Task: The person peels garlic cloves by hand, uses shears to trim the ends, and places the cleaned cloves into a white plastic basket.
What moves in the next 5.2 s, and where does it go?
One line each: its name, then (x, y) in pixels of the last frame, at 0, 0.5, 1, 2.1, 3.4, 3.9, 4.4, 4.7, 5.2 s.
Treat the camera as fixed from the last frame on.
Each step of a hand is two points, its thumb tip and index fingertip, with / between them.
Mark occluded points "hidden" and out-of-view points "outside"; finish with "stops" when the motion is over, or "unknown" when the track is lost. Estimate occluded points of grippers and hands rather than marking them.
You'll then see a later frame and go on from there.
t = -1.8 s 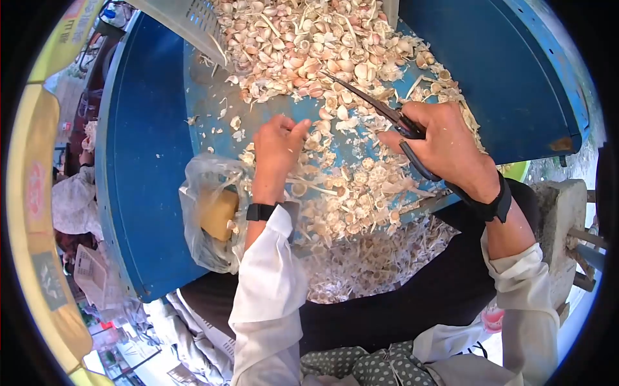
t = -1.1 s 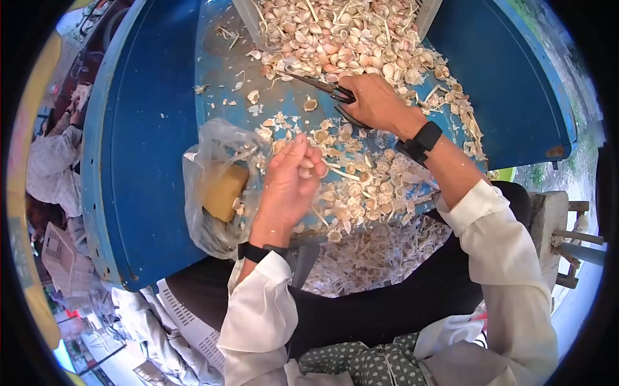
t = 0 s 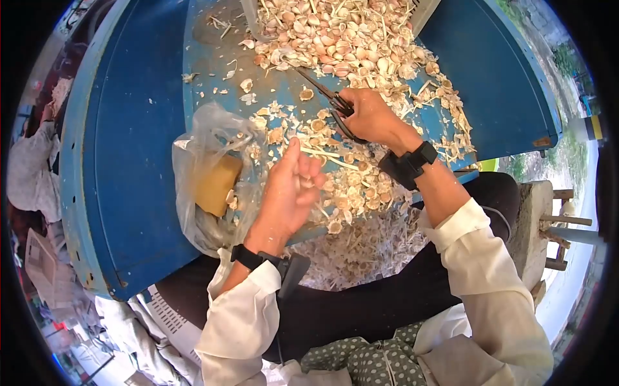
black-handled metal shears: (333, 98) (321, 143) (361, 106) (372, 73) (362, 136) (373, 70) (336, 76) (353, 111) (373, 144)
handful of garlic cloves: (303, 180) (314, 174) (321, 178) (325, 176) (305, 161) (323, 170) (309, 162) (303, 162) (302, 165)
left hand: (292, 142)/(303, 163) (313, 147)/(321, 148) (318, 144)/(328, 157) (319, 154)/(333, 153) (312, 142)/(321, 140) (330, 153)/(339, 146) (312, 136)/(322, 134) (297, 144)/(306, 134) (327, 162)/(326, 148)
right hand: (342, 118)/(349, 114) (333, 156)/(334, 136) (337, 146)/(343, 131) (372, 90)/(386, 87) (364, 166)/(393, 140) (365, 90)/(381, 93) (320, 95)/(337, 99) (333, 140)/(357, 149) (378, 162)/(395, 133)

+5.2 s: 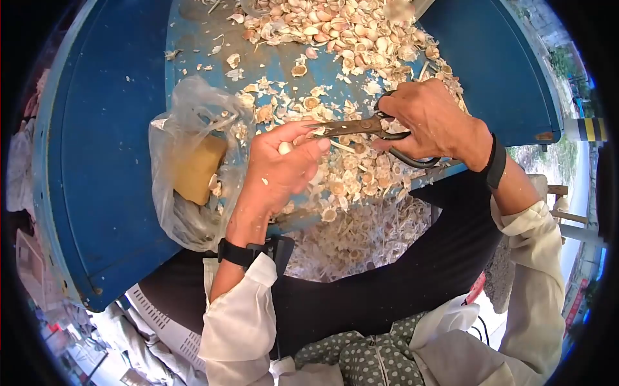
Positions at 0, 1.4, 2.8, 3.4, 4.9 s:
black-handled metal shears: (374, 124) (313, 49) (352, 68) (298, 81) (295, 273)
handful of garlic cloves: (295, 145) (292, 140) (298, 160) (305, 147) (243, 322)
left hand: (325, 142)/(322, 126) (271, 114)/(290, 104) (279, 125)/(293, 128) (292, 118)/(307, 112) (212, 300)/(235, 299)
right hand: (380, 144)/(398, 114) (308, 75)/(321, 72) (324, 100)/(334, 96) (323, 109)/(330, 91) (314, 301)/(317, 255)

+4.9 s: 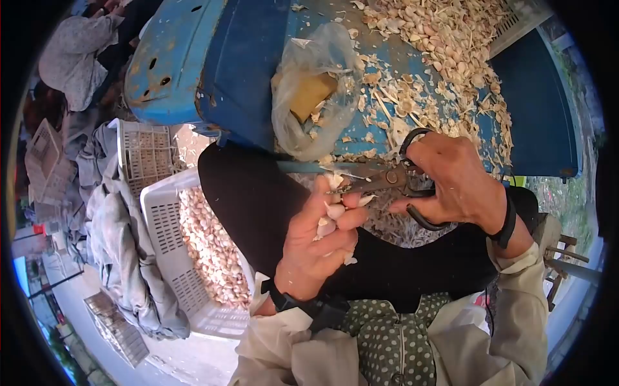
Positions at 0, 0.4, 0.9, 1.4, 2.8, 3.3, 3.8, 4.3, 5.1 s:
black-handled metal shears: (395, 178) (403, 198) (397, 203) (396, 200) (489, 64) (455, 63) (432, 82) (447, 109) (445, 68)
handful of garlic cloves: (334, 209) (341, 232) (337, 252) (324, 303) hidden hidden hidden hidden hidden
left hand: (310, 181)/(343, 179) (325, 199)/(355, 209) (322, 215)/(355, 239) (316, 290)/(348, 292) (425, 87)/(428, 95) (425, 106)/(426, 112) (419, 92)/(419, 90) (412, 84)/(416, 79) (407, 87)/(411, 93)
right hand: (400, 209)/(418, 163) (404, 216)/(430, 189) (402, 222)/(417, 180) (393, 210)/(413, 196) (484, 73)/(490, 78) (454, 76)/(462, 76) (425, 101)/(431, 102) (447, 131)/(464, 116) (448, 77)/(454, 76)

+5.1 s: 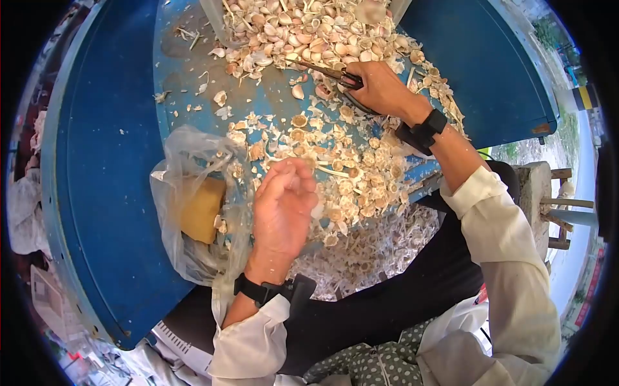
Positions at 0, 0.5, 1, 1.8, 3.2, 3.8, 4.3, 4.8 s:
black-handled metal shears: (340, 77) (344, 68) (370, 70) (361, 104) (374, 114) (366, 117) (379, 156) (420, 41)
handful of garlic cloves: hidden hidden hidden (319, 182) (343, 183) (341, 158) (333, 174) (325, 191)
left hand: (285, 164)/(295, 163) (297, 167)/(309, 164) (302, 170)/(312, 167) (301, 163)/(325, 157) (323, 155)/(344, 153) (348, 162)/(348, 146) (326, 161)/(327, 151) (306, 164)/(327, 177)
right hand: (349, 87)/(356, 81) (354, 83)/(359, 75) (370, 89)/(389, 79) (351, 146)/(359, 131) (379, 139)/(386, 131) (354, 157)/(361, 147) (385, 182)/(412, 158) (424, 53)/(427, 52)

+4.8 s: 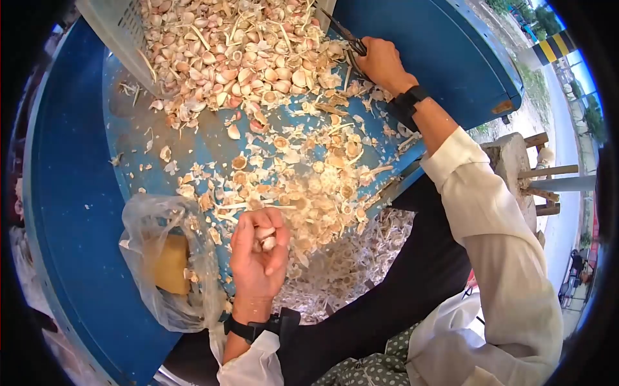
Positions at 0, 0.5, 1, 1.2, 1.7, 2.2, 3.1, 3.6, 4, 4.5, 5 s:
black-handled metal shears: (353, 42) (281, 217) (313, 197) (333, 207) (241, 113) (240, 137) (287, 61) (262, 171) (297, 191) (258, 116) (262, 182)
handful of garlic cloves: (264, 238) (258, 224) (253, 209) (260, 213) (257, 236) (249, 234) (243, 233) (249, 206) (243, 216) (235, 225) (209, 214)
left hand: (241, 216)/(263, 224) (277, 210)/(290, 203) (251, 222)/(254, 195) (254, 227)/(257, 197) (232, 223)/(247, 210) (230, 215)/(234, 208) (224, 208)/(235, 214) (261, 208)/(253, 188) (241, 219)/(245, 195) (229, 226)/(233, 193) (198, 218)/(194, 199)
right hand: (359, 55)/(363, 53) (298, 211)/(296, 195) (324, 233)/(349, 194) (330, 242)/(358, 216) (256, 122)/(259, 111) (258, 147)/(263, 134) (291, 72)/(302, 65) (253, 202)/(277, 190) (308, 219)/(327, 180) (258, 142)/(277, 132) (272, 229)/(288, 182)

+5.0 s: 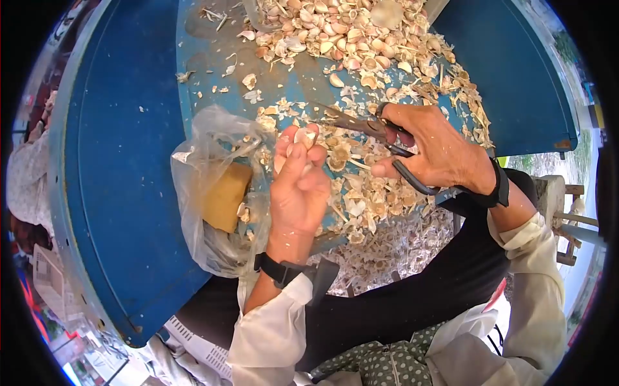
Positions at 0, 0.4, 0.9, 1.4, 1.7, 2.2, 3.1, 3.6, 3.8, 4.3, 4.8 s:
black-handled metal shears: (377, 129) (382, 147) (395, 109) (349, 57) (367, 36) (358, 65) (371, 144) (386, 163) (405, 121) (508, 111) hidden
handful of garlic cloves: (304, 147) (314, 163) (322, 163) (321, 159) (316, 164) (333, 161) (333, 171) (330, 173) (334, 189) (215, 367) hidden
left hand: (292, 146)/(288, 126) (318, 154)/(326, 137) (335, 156)/(341, 145) (294, 135)/(327, 126) (295, 141)/(317, 126) (312, 130)/(332, 131) (315, 142)/(313, 125) (308, 146)/(309, 129) (314, 168)/(321, 136) (204, 367)/(205, 362) (229, 352)/(231, 347)
right hand: (376, 177)/(399, 138) (390, 167)/(415, 134) (379, 141)/(411, 132) (336, 87)/(353, 89) (348, 53)/(360, 54) (346, 106)/(358, 87) (376, 172)/(406, 148) (370, 185)/(406, 180) (391, 141)/(420, 174) (549, 123)/(544, 121) (580, 161)/(583, 152)

